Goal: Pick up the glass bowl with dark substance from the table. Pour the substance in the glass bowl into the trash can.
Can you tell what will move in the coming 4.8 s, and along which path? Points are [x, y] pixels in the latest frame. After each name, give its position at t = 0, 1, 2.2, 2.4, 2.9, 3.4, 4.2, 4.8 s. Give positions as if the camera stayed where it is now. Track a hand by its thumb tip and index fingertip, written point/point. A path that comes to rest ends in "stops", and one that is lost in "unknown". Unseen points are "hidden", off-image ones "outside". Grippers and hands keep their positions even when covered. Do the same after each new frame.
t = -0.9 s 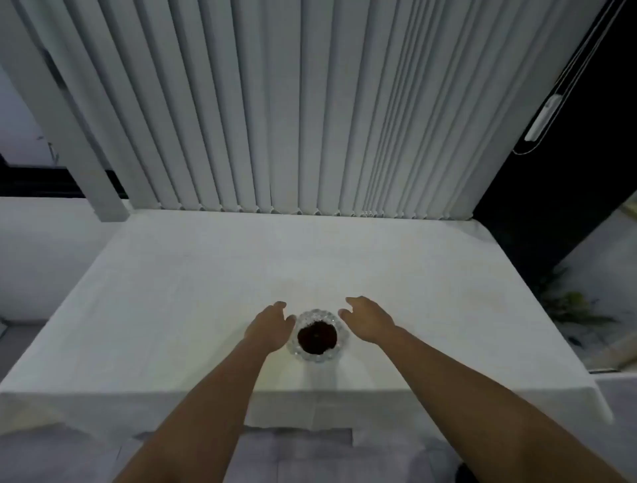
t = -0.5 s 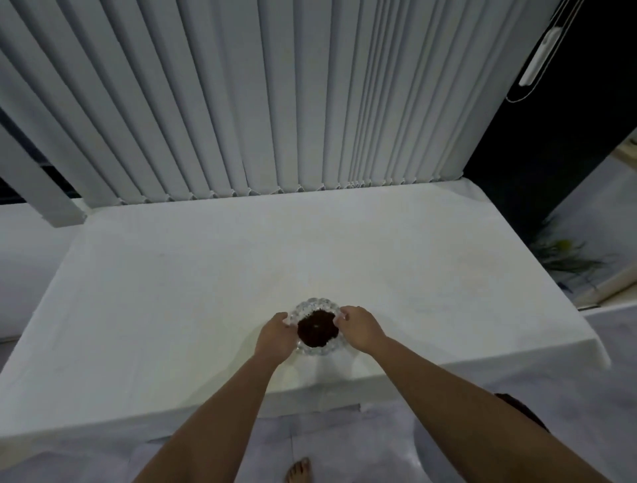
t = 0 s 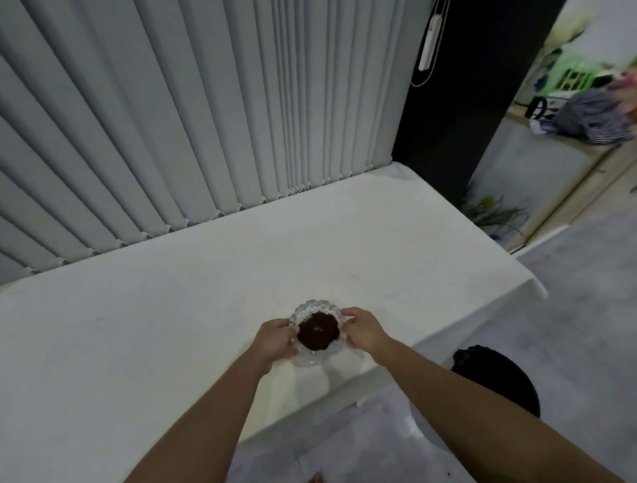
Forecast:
scalloped clear glass bowl: [318, 329] [572, 362] [507, 382] [518, 379] [505, 391] [499, 393] [481, 401] [478, 405]
left hand: [295, 333]/[299, 333] [545, 345]/[547, 346] [490, 370]/[497, 369] [497, 365]/[509, 359] [485, 377]/[495, 373] [482, 380]/[490, 372] [457, 374]/[459, 361] [456, 374]/[455, 362]
right hand: [343, 327]/[341, 318] [600, 378]/[589, 367] [520, 399]/[521, 389] [530, 398]/[535, 388] [518, 405]/[519, 396] [509, 406]/[508, 394] [492, 414]/[493, 402] [486, 422]/[491, 408]

